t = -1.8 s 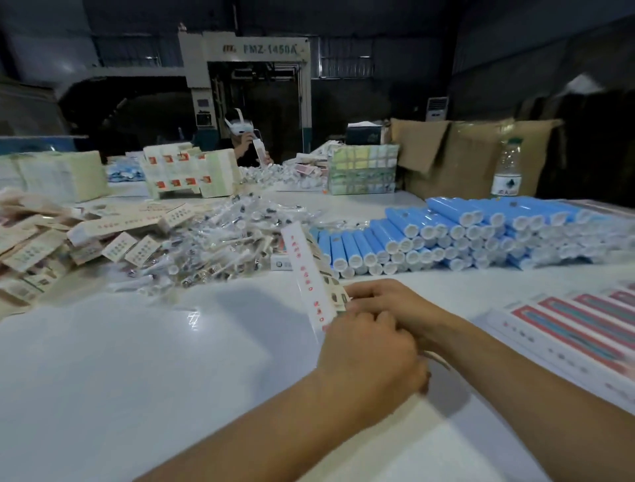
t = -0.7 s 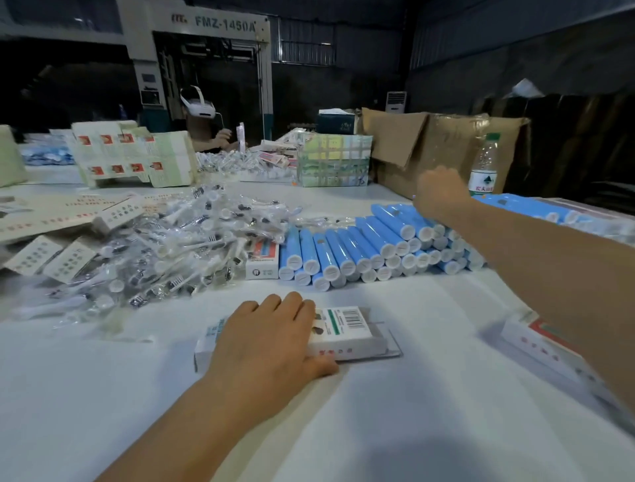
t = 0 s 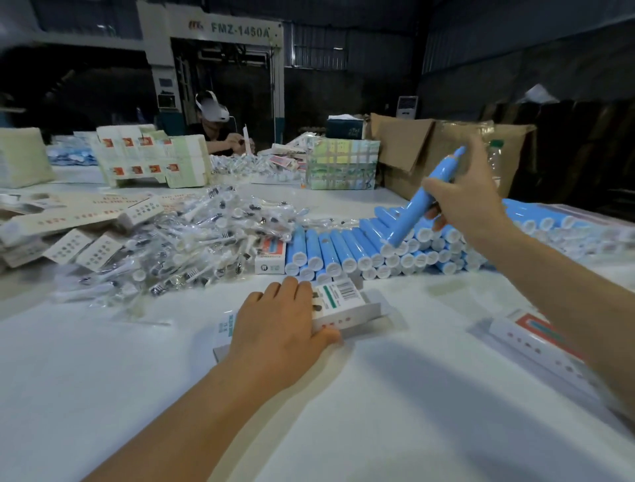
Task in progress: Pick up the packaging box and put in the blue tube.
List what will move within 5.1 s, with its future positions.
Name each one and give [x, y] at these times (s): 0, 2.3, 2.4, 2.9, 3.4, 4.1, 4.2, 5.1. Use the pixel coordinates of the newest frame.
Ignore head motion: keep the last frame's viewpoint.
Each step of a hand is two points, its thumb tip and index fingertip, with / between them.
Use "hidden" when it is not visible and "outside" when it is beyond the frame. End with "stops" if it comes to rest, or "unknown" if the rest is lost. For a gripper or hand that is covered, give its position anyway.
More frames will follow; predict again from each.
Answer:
white printed packaging box: [296, 318] [294, 327] [292, 325] [277, 321] [287, 321] [288, 316] [289, 314] [296, 316]
brush head in clear wrapper: hidden [266, 191] [348, 206] [370, 291] hidden hidden hidden hidden
left hand: [346, 322]/[313, 284] [329, 331]/[302, 305] [334, 323]/[306, 296] [329, 321]/[299, 286] [338, 326]/[304, 288] [338, 311]/[301, 275] [339, 309]/[304, 272] [344, 315]/[308, 273]
right hand: [427, 180]/[456, 137] [276, 198]/[278, 205] [354, 228]/[352, 230] [394, 281]/[392, 274] [400, 276]/[385, 263] [357, 302]/[349, 299] [360, 300]/[350, 280] [362, 284]/[364, 261]

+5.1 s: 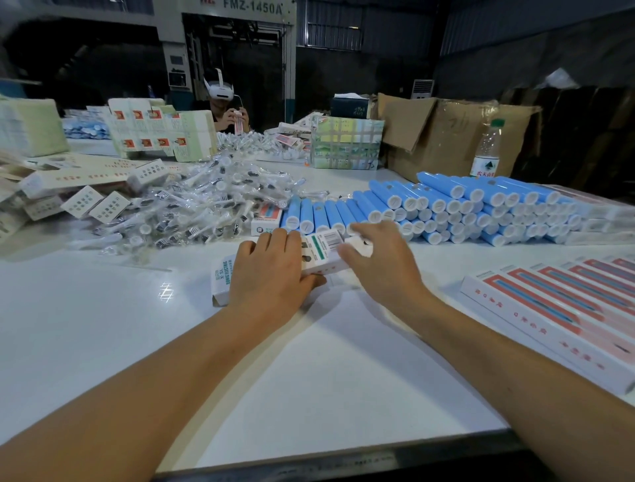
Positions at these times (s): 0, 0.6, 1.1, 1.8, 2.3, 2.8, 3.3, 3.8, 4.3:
white printed packaging box: [282, 266] [287, 269] [283, 265] [284, 268] [279, 268] [271, 269] [271, 270] [275, 232] [353, 244]
left hand: [325, 267]/[295, 229] [329, 271]/[304, 230] [323, 267]/[298, 223] [329, 273]/[305, 230] [328, 269]/[302, 231] [320, 267]/[293, 232] [322, 268]/[296, 233] [253, 197]/[282, 203] [246, 210]/[260, 226]
right hand: [342, 240]/[347, 221] [340, 247]/[336, 251] [343, 243]/[328, 247] [345, 251]/[328, 256] [339, 247]/[343, 255] [340, 254]/[349, 266] [336, 253]/[339, 265] [299, 262]/[304, 223] [369, 253]/[358, 223]

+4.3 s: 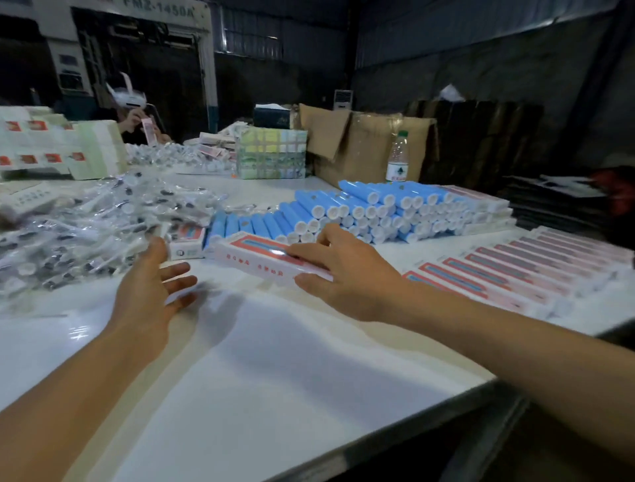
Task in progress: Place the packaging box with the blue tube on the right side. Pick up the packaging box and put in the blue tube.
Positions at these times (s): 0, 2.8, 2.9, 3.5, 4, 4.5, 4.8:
white printed packaging box: [278, 260] hidden hidden [434, 291] stops
white printed packaging box: hidden hidden hidden [211, 263] [223, 287] [219, 303] [224, 302]

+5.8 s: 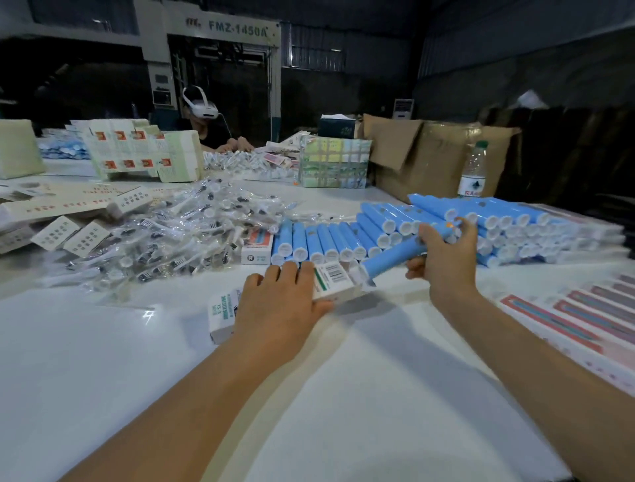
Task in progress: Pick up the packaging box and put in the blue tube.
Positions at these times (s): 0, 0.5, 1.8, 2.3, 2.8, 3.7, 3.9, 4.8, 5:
white printed packaging box: [285, 300] [285, 308] hidden hidden hidden [300, 306] [296, 306] [282, 297] [285, 300]
blue tube: [405, 251] [361, 285] hidden hidden hidden hidden hidden hidden hidden
right hand: [421, 227]/[450, 214] [380, 265]/[374, 275] unknown

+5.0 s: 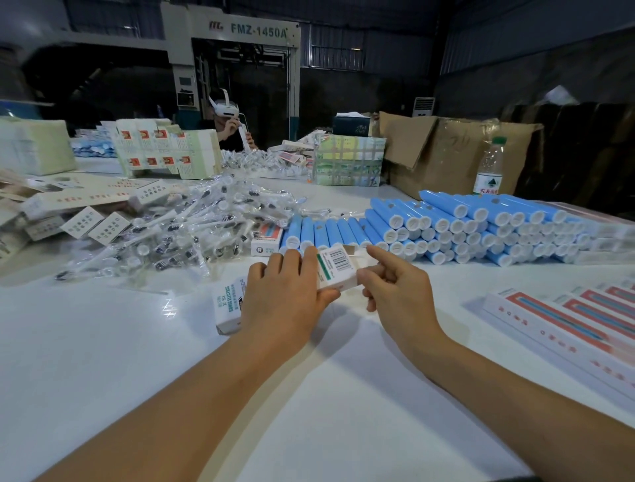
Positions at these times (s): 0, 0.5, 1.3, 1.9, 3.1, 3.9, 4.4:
white printed packaging box: [288, 288] [293, 293] [300, 291] [301, 294] [293, 290] [292, 299] [285, 299]
left hand: [336, 279]/[309, 233] [345, 286]/[320, 238] [349, 281]/[323, 236] [348, 290]/[322, 241] [344, 280]/[315, 233] [340, 313]/[311, 270] [339, 284]/[310, 241]
right hand: [359, 272]/[363, 243] [351, 268]/[345, 256] [354, 252]/[335, 256] [364, 246]/[335, 265] [363, 260]/[360, 257] [356, 267]/[353, 269] [356, 270]/[361, 284]

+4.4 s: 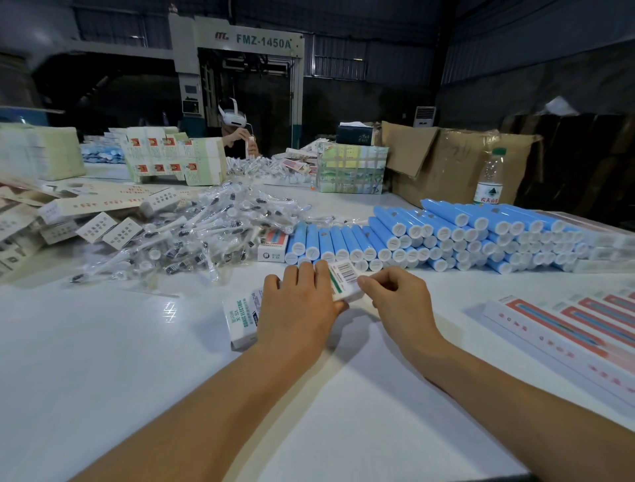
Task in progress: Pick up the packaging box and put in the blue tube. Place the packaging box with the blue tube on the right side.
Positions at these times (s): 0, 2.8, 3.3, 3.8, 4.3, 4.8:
white printed packaging box: [294, 303] [631, 356] hidden hidden hidden hidden
left hand: [344, 290]/[317, 248] [318, 288]/[328, 290] [318, 285]/[330, 287] unknown
right hand: [361, 276]/[366, 289] [408, 299]/[402, 300] [354, 310]/[357, 325] unknown

